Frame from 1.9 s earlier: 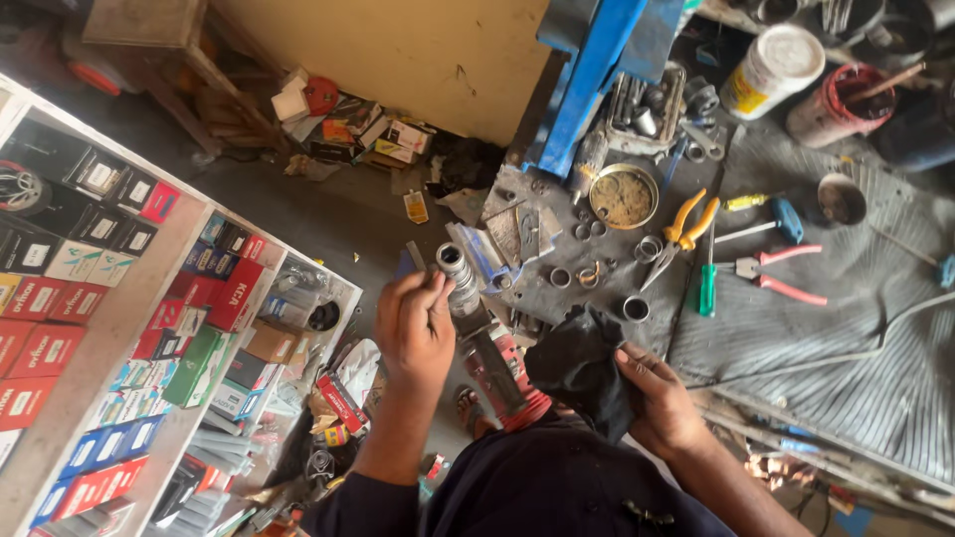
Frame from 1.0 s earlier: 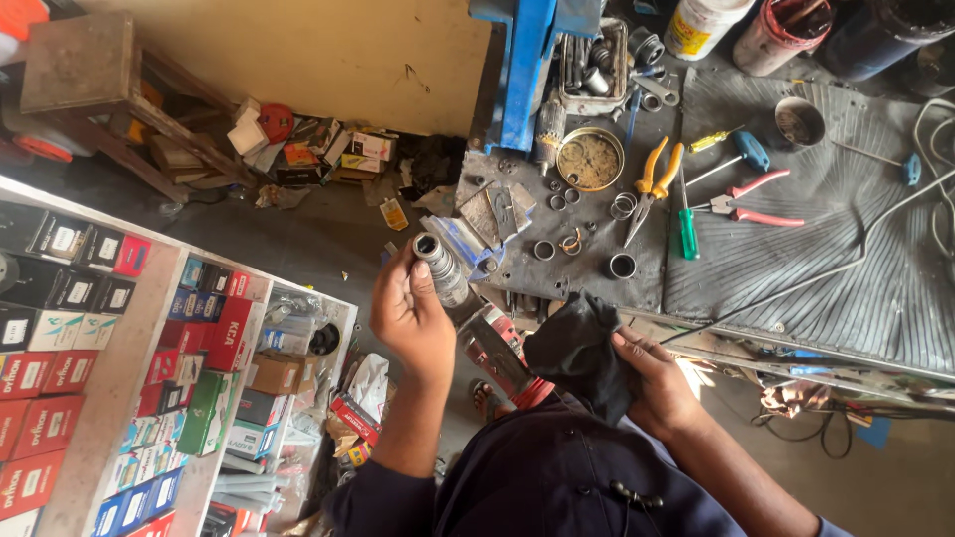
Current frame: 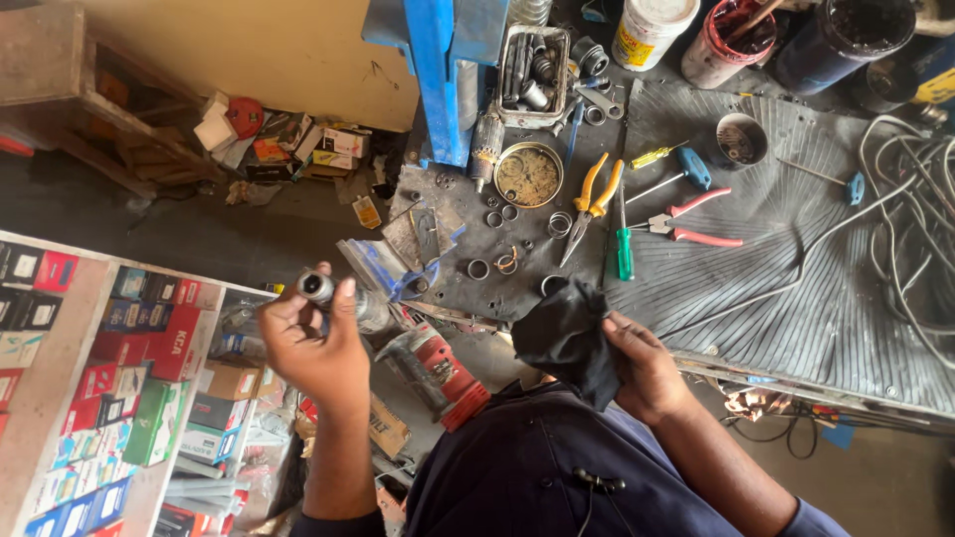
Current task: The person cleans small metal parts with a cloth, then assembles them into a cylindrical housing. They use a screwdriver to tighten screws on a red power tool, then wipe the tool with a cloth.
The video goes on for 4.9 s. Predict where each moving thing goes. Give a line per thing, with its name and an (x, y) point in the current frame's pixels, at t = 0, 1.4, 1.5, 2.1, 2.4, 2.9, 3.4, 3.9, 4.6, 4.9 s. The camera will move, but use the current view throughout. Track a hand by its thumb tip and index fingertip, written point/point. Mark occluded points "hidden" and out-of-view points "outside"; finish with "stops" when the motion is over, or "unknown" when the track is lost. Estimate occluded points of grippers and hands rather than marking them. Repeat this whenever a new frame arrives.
black cloth: (569, 340) (810, 272) (810, 272) (806, 287) (789, 289) (766, 293) (760, 291) (777, 290) (779, 277) (770, 279)
left hand: (345, 288)/(306, 297) (650, 193)/(648, 184) (657, 196)/(655, 184) (656, 201)/(660, 191) (645, 197)/(638, 190) (648, 190)/(643, 189) (644, 200)/(638, 190) (827, 247)/(813, 235) (639, 183)/(634, 181) (622, 185)/(603, 177)
right hand: (609, 322)/(582, 314) (853, 261)/(820, 248) (857, 261)/(822, 249) (851, 275)/(811, 261) (830, 274)/(792, 265) (806, 279)/(767, 269) (800, 278)/(761, 268) (801, 263)/(765, 256) (799, 270)/(778, 253) (787, 270)/(768, 253)

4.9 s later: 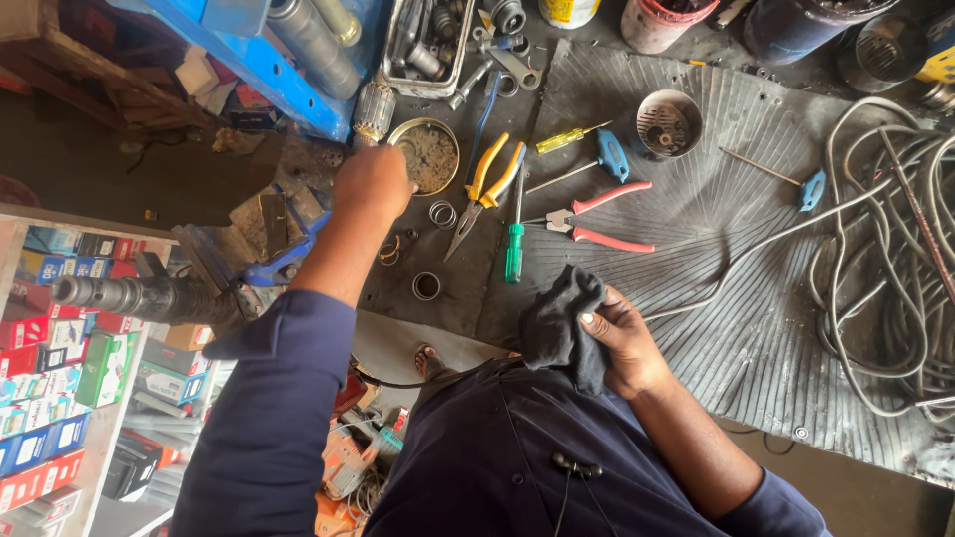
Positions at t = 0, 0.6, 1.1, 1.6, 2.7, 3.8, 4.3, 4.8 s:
left hand: (416, 186)/(395, 175) (406, 172)/(408, 171) (397, 174)/(401, 179) (421, 187)/(416, 179) (398, 199)/(403, 188) (421, 140)/(407, 142) (438, 190)/(437, 176) (439, 182)/(435, 177)
right hand: (582, 317)/(573, 291) (616, 313)/(594, 284) (612, 309)/(588, 282) (604, 315)/(582, 289) (609, 313)/(584, 285) (612, 310)/(587, 281) (607, 311)/(583, 285) (600, 309)/(578, 286)

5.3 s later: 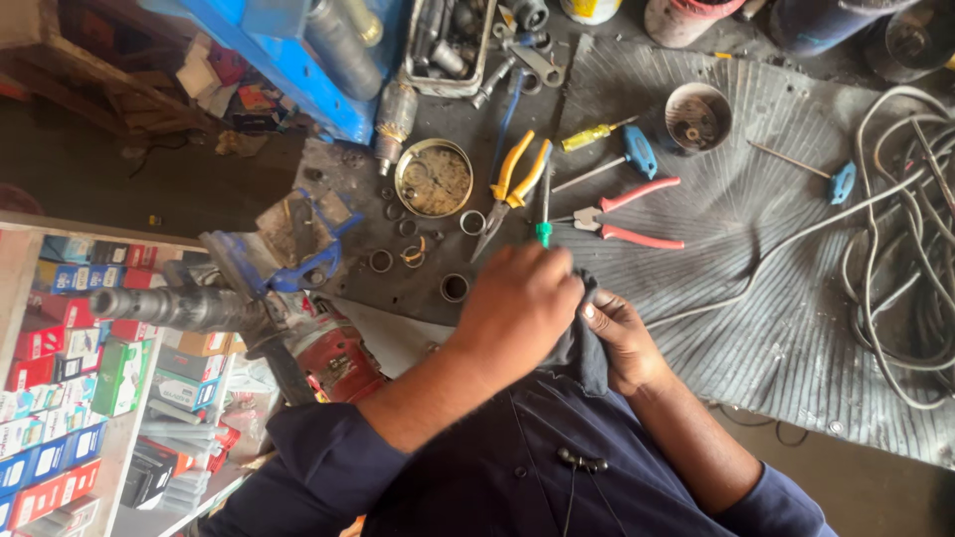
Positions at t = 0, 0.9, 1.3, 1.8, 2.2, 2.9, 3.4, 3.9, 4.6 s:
black cloth: (583, 340) (568, 364) (613, 333) (640, 326) (660, 311) (651, 286) (597, 300) (407, 389) (196, 507)
left hand: (576, 305)/(569, 301) (547, 394)/(562, 341) (438, 159)/(440, 145) (443, 150)/(444, 154) (458, 140)/(455, 146) (598, 218)/(590, 204) (581, 314)/(584, 276) (447, 376)/(428, 340) (294, 466)/(318, 449)
right hand: (589, 311)/(572, 302) (575, 332)/(563, 320) (627, 309)/(612, 285) (649, 302)/(621, 284) (660, 292)/(629, 280) (656, 276)/(624, 270) (590, 286)/(569, 282) (460, 356)/(444, 336) (308, 476)/(310, 460)

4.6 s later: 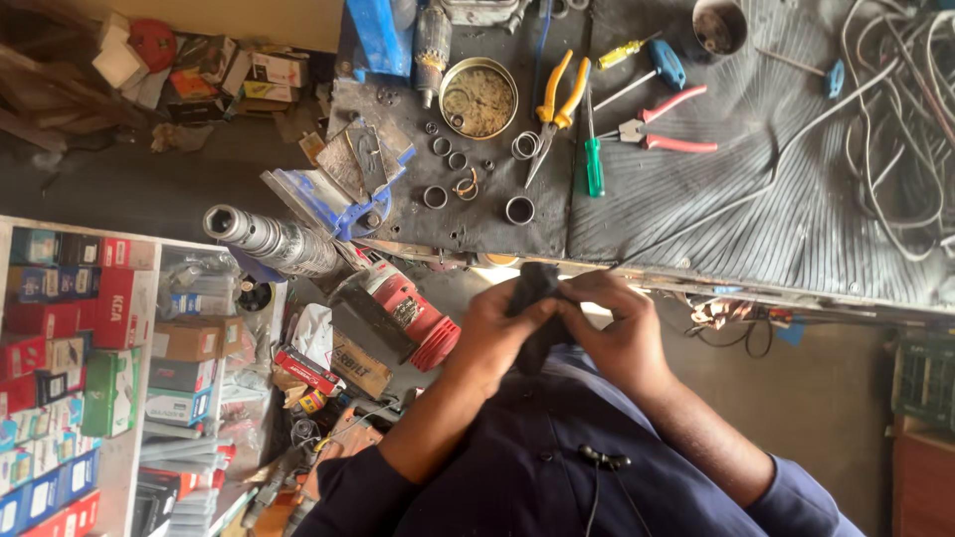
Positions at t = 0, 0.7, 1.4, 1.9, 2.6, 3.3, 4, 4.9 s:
black cloth: (536, 309) (595, 302) (648, 204) (663, 194) (720, 115) (643, 168) stops
small steel ball: hidden hidden hidden hidden (746, 119) (496, 165) (153, 228) hidden
small steel ball: hidden hidden hidden hidden (755, 130) (460, 194) (119, 267) hidden
left hand: (549, 305)/(554, 296) (665, 284)/(654, 256) (781, 135)/(751, 95) (836, 92)/(849, 67) (748, 122)/(747, 91) (339, 271)/(324, 239) (101, 261)/(119, 258) (88, 149)/(101, 144)
right hand: (565, 311)/(568, 294) (667, 287)/(648, 246) (796, 124)/(734, 134) (814, 135)/(784, 105) (834, 113)/(847, 84) (368, 281)/(359, 258) (158, 240)/(157, 229) (55, 192)/(55, 178)

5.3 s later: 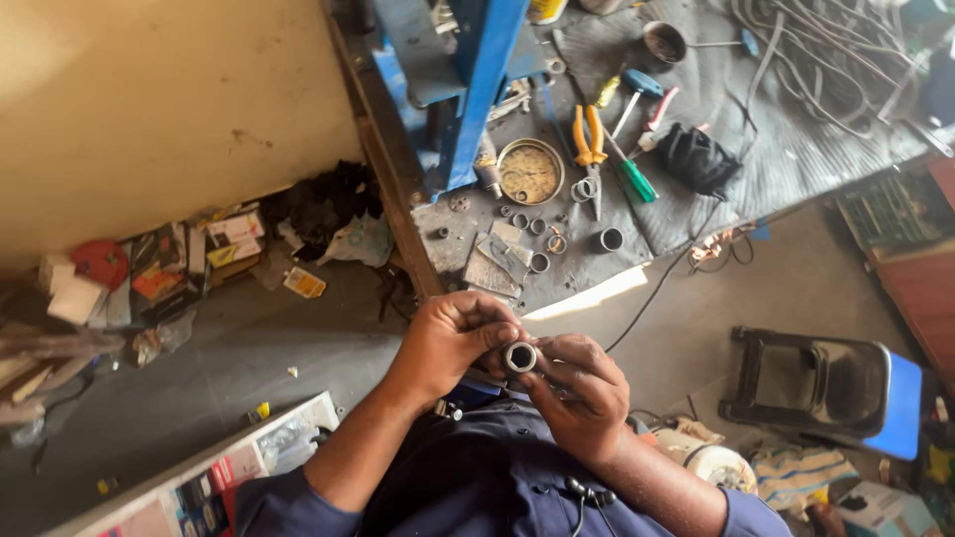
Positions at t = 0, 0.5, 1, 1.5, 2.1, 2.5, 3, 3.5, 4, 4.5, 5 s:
left hand: (513, 328)/(517, 329) (515, 336)/(527, 343) (482, 319)/(477, 315) (522, 332)/(519, 345) (539, 366)/(524, 338) (523, 366)/(511, 334) (530, 366)/(520, 336) (611, 384)/(611, 380) (885, 390)/outside (862, 396)/(868, 369) (705, 417)/(721, 398)
right hand: (521, 374)/(536, 357) (517, 380)/(546, 371) (523, 378)/(528, 337) (532, 367)/(545, 325) (544, 374)/(539, 336) (538, 370)/(528, 338) (542, 372)/(535, 339) (704, 394)/(699, 367) outside (938, 308)/(883, 278) (676, 210)/(679, 176)

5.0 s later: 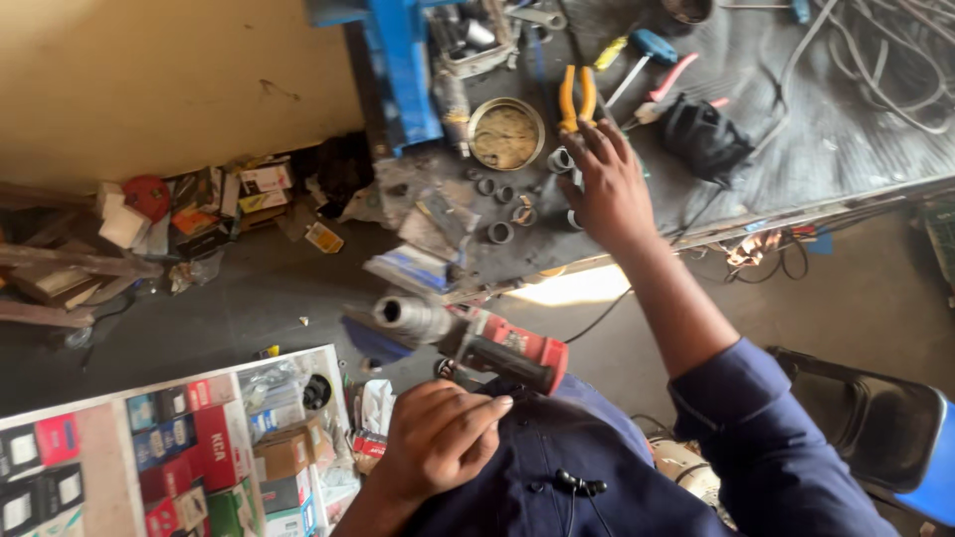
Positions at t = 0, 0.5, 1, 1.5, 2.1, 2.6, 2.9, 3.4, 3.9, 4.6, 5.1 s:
metal coil spring: (561, 160) (557, 168) (395, 306) (399, 310) (380, 309) hidden hidden hidden hidden hidden hidden
black cylindrical sleeve: (575, 219) (575, 219) (575, 219) (575, 219) (564, 212) (418, 297) (419, 298) (424, 298) stops
dark metal ring: (500, 233) (500, 233) (500, 233) (500, 233) (500, 233) (500, 233) (500, 233) (507, 229) (427, 293) stops
left hand: (491, 415)/(502, 397) (293, 405)/(290, 386) (328, 376)/(281, 319) (396, 323)/(360, 283) (373, 344)/(337, 274) (376, 363)/(321, 273) (410, 320)/(371, 266) (423, 291)/(402, 290) (407, 297)/(382, 272) (404, 298)/(382, 276) (413, 310)/(398, 299)
right hand: (567, 180)/(566, 137) (518, 185)/(504, 154) (335, 364)/(301, 308) (468, 279)/(458, 212) (536, 230)/(544, 184) (378, 349)/(361, 269) (480, 264)/(475, 240) (481, 244)/(482, 234) (353, 336)/(323, 274) (334, 333)/(337, 278) (338, 336)/(346, 291)

